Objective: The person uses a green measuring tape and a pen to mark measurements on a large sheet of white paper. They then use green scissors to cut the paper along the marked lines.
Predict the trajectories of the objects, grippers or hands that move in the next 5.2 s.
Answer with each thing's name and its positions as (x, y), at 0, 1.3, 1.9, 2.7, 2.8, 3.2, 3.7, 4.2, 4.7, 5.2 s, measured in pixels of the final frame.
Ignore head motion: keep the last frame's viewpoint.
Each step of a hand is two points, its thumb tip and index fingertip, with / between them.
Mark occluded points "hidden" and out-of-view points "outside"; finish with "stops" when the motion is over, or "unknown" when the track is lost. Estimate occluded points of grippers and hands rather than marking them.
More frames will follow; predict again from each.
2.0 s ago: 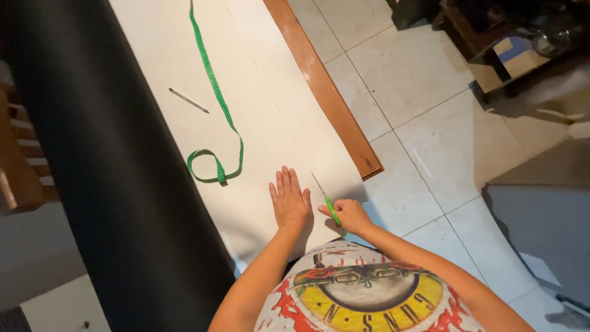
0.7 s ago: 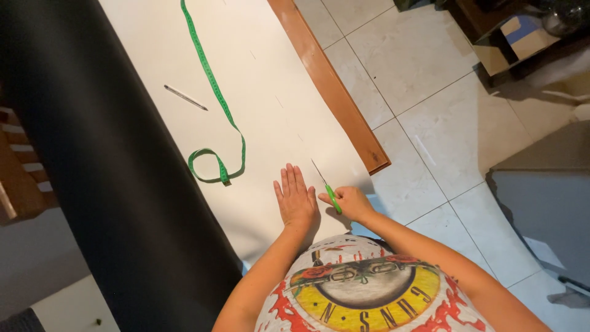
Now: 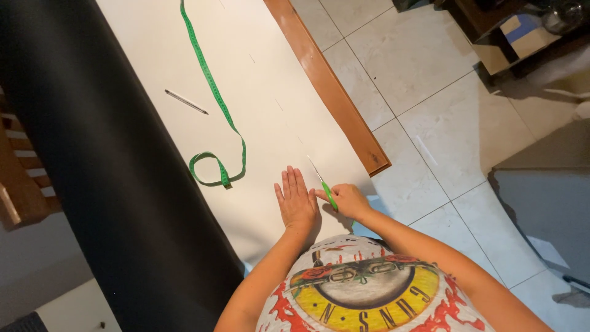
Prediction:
green-handled scissors: (324, 184) (320, 175) (316, 168) (314, 164) (313, 163) (308, 158) (304, 151) (304, 150) (301, 144) (296, 137)
left hand: (313, 190)/(297, 171) (314, 189)/(298, 171) (314, 191)/(299, 172) (344, 209)/(332, 190) (344, 210)/(332, 190) (348, 211)/(336, 189) (347, 214)/(334, 193) (345, 215)/(339, 185) stops
right hand: (326, 194)/(335, 208) (323, 184)/(328, 199) (318, 178)/(325, 193) (305, 174)/(321, 191) (302, 172)/(321, 190) (296, 164)/(317, 185) (293, 159)/(315, 178) (294, 158)/(314, 176) (291, 152)/(312, 171) (287, 146)/(307, 166)

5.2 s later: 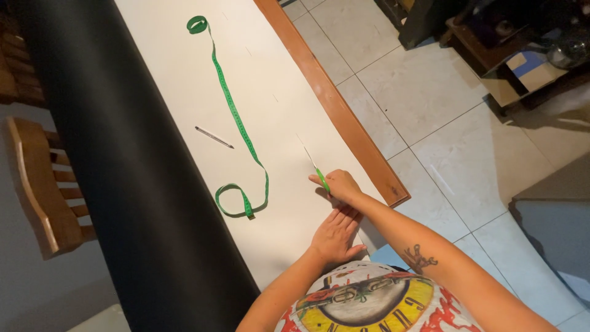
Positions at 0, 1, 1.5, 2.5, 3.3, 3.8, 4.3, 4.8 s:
green-handled scissors: (317, 171) (309, 158) (311, 159) (303, 155) (296, 144) (295, 141) stops
left hand: (367, 247)/(361, 215) (366, 247)/(361, 214) (355, 228)/(349, 204) (352, 233)/(347, 201) stops
right hand: (308, 179)/(328, 198) (299, 164)/(321, 183) (307, 170)/(324, 185) (294, 162)/(313, 180) (285, 152)/(308, 169) (284, 146)/(305, 164) (284, 145)/(306, 159) (285, 143)/(307, 155)

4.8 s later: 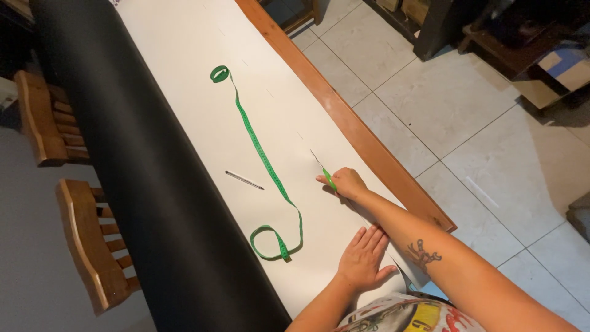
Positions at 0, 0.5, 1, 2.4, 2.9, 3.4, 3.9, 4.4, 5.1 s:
green-handled scissors: (324, 171) (320, 164) (316, 160) (313, 154) (311, 151) (306, 146) (302, 142) (296, 136) (293, 130)
left hand: (397, 267)/(389, 232) (397, 265)/(388, 230) (398, 268)/(389, 230) (366, 224)/(358, 198) stops
right hand: (316, 178)/(340, 188) (312, 171)/(337, 182) (308, 166)/(332, 179) (304, 162)/(327, 175) (302, 158)/(324, 169) (298, 152)/(321, 163) (294, 149)/(316, 162) (287, 141)/(308, 158) (285, 137)/(304, 151)

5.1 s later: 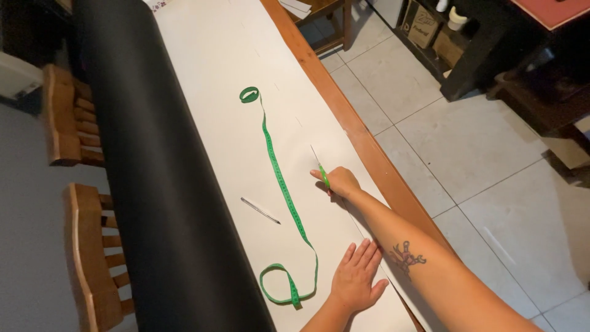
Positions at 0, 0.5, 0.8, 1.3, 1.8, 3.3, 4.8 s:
green-handled scissors: (321, 167) (318, 163) (321, 165) (317, 160) (313, 155) (309, 147) (303, 137)
right hand: (311, 173)/(330, 191) (307, 167)/(327, 186) (311, 170)/(330, 187) (307, 165)/(327, 182) (303, 160)/(323, 178) (300, 152)/(319, 168) (293, 142)/(312, 157)

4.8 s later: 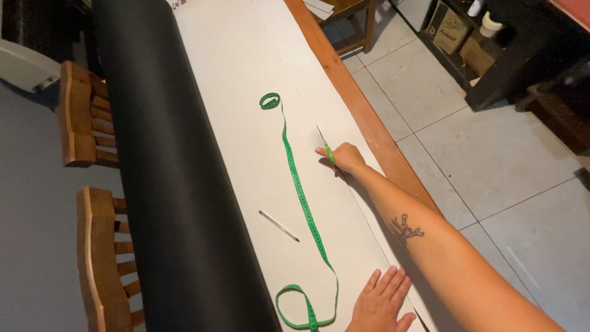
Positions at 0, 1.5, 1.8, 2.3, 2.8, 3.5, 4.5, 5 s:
green-handled scissors: (326, 146) (321, 134) (320, 133) (318, 132) (317, 130) (313, 123) (309, 117) (305, 114)
left hand: (414, 315)/(409, 278) (379, 225)/(372, 200) (379, 226)/(372, 201) (379, 229)/(373, 203) (380, 229)/(372, 206) stops
right hand: (316, 150)/(335, 167) (311, 139)/(330, 155) (310, 139)/(328, 154) (309, 136)/(327, 149) (308, 135)/(326, 149) (301, 127)/(319, 143) (299, 122)/(317, 133) (296, 120)/(313, 131)

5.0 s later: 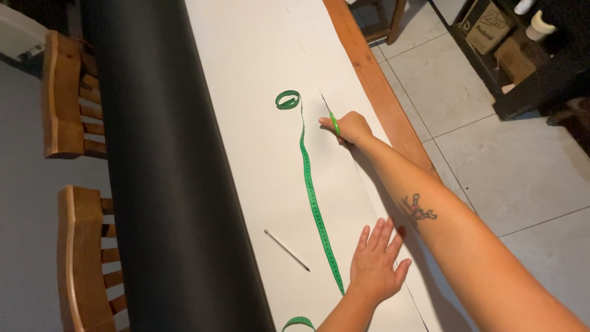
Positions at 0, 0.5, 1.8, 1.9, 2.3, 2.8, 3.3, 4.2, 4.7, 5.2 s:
green-handled scissors: (331, 114) (328, 109) (323, 100) (322, 96) (322, 95) (321, 91) (317, 84) (313, 74) (314, 73) (312, 69)
right hand: (319, 121)/(339, 136) (316, 115)/(335, 130) (311, 103)/(330, 115) (308, 99)/(328, 115) (310, 100)/(330, 111) (308, 95)/(330, 105) (305, 88)/(325, 101) (301, 78)/(322, 91) (302, 78)/(322, 88) (301, 74)/(322, 83)

